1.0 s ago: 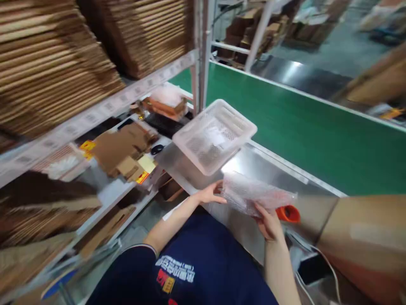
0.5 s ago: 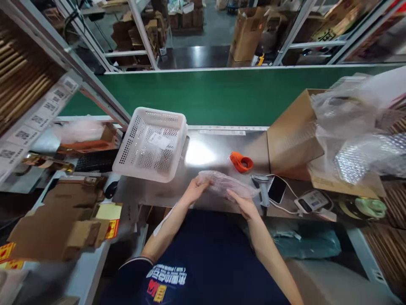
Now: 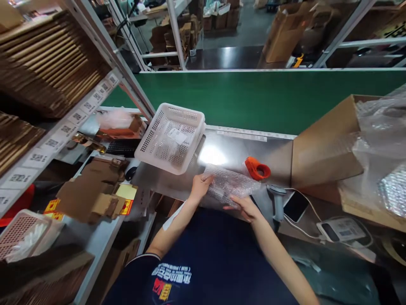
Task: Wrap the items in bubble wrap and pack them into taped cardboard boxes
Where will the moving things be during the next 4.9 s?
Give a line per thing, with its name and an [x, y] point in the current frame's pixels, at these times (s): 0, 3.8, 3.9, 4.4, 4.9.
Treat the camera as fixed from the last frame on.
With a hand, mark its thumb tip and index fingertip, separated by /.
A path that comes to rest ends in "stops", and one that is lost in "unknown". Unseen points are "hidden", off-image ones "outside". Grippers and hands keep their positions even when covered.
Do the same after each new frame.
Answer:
bubble-wrapped item: [230, 186] [225, 161] stops
small brown cardboard box: hidden [181, 193] [219, 187] [238, 189] [230, 193]
left hand: [216, 175]/[212, 184] [148, 190]/[145, 184] [191, 173]/[190, 170] [229, 171]/[232, 169] [217, 188]/[220, 179]
right hand: [228, 193]/[227, 184] [229, 186]/[223, 168] [232, 201]/[230, 183] [239, 203]/[239, 190] unknown

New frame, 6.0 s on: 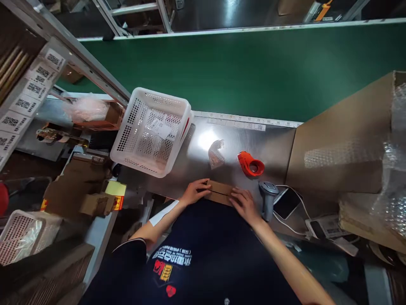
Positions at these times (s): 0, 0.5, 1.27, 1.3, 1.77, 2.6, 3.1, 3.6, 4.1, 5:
small brown cardboard box: [219, 192] [222, 194] [204, 188] [205, 188] [205, 188] [209, 189] [209, 190] [210, 182] [224, 192] [208, 182]
orange tape dispenser: [251, 165] [250, 163] [222, 196] [224, 197] [224, 197] [222, 195] [223, 196] [223, 194] [251, 212] [250, 170]
left hand: [211, 194]/[211, 186] [211, 188]/[212, 186] [207, 186]/[210, 180] [206, 183]/[209, 180] [205, 182]/[204, 187] [210, 183]/[210, 180] [208, 192]/[212, 180] [215, 197]/[217, 179] [215, 195]/[216, 179] [218, 190]/[224, 187]
right hand: [229, 200]/[228, 196] [244, 171]/[249, 170] [222, 204]/[229, 206] [223, 205]/[231, 208] [225, 207]/[231, 209] [217, 198]/[227, 204] [218, 198]/[227, 203] [223, 199]/[234, 206] [256, 218]/[266, 224] unknown

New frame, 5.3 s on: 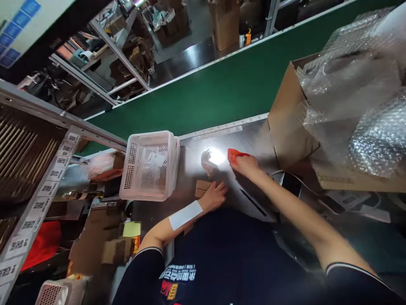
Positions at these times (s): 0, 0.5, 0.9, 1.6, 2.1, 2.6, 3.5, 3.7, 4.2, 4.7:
bubble-wrapped item: [207, 162] [207, 162] [201, 176] [202, 201] [202, 203] [212, 201] [212, 201] hidden hidden hidden
small brown cardboard box: [207, 190] [202, 200] [196, 200] [198, 204] [199, 202] [208, 199] [214, 197] [216, 196] [216, 196] hidden
orange tape dispenser: [236, 158] [239, 158] [239, 158] [239, 158] [239, 158] [239, 158] [239, 158] [239, 158] [237, 158] [217, 189]
left hand: [223, 200]/[226, 198] [198, 213]/[196, 196] [199, 185]/[192, 168] [198, 212]/[194, 199] [192, 204]/[194, 200] [203, 201]/[200, 193] [207, 206]/[207, 195] [207, 196]/[208, 195] [208, 196]/[208, 191] unknown
right hand: [232, 165]/[237, 165] [207, 169]/[208, 158] [206, 183]/[204, 173] [207, 203]/[202, 203] [204, 203]/[204, 203] [211, 200]/[211, 192] [226, 204]/[221, 194] [223, 196]/[222, 190] [230, 168]/[238, 162] [214, 191]/[221, 195]

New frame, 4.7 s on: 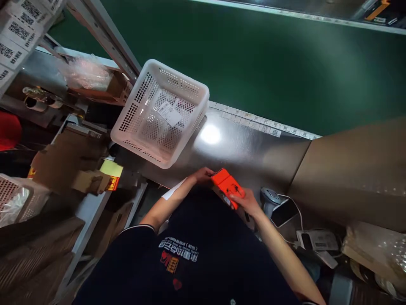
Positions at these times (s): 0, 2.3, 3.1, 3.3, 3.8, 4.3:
small brown cardboard box: hidden [219, 179] [234, 190] [224, 177] [228, 181] [224, 179]
orange tape dispenser: [228, 186] [234, 199] [251, 205] [256, 207] [264, 211] [330, 215]
right hand: [229, 192]/[228, 194] [232, 206]/[238, 213] unknown

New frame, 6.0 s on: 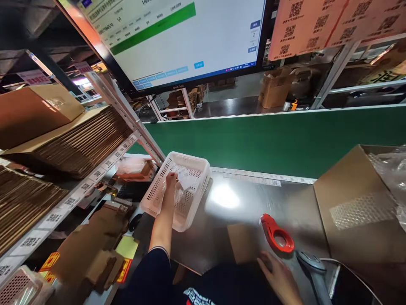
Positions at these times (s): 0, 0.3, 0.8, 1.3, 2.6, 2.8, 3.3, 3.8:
white shipping label: [185, 178] [226, 203] [270, 260] [263, 259] [263, 252] [270, 256] [257, 255] [243, 247]
white label backing paper: hidden hidden hidden hidden [227, 226] [209, 235] hidden hidden
left hand: [180, 167]/[179, 172] [217, 197]/[211, 197] [249, 236]/[245, 236] [252, 237]/[245, 240] [218, 217]/[215, 223] [201, 211]/[198, 219] [250, 249]/[245, 252] unknown
right hand: [260, 257]/[258, 256] [252, 225]/[251, 217] [266, 236]/[262, 237] [262, 239]/[261, 227] [293, 268]/[293, 267] [303, 269]/[304, 268] [261, 232]/[258, 227] [252, 245]/[253, 251]

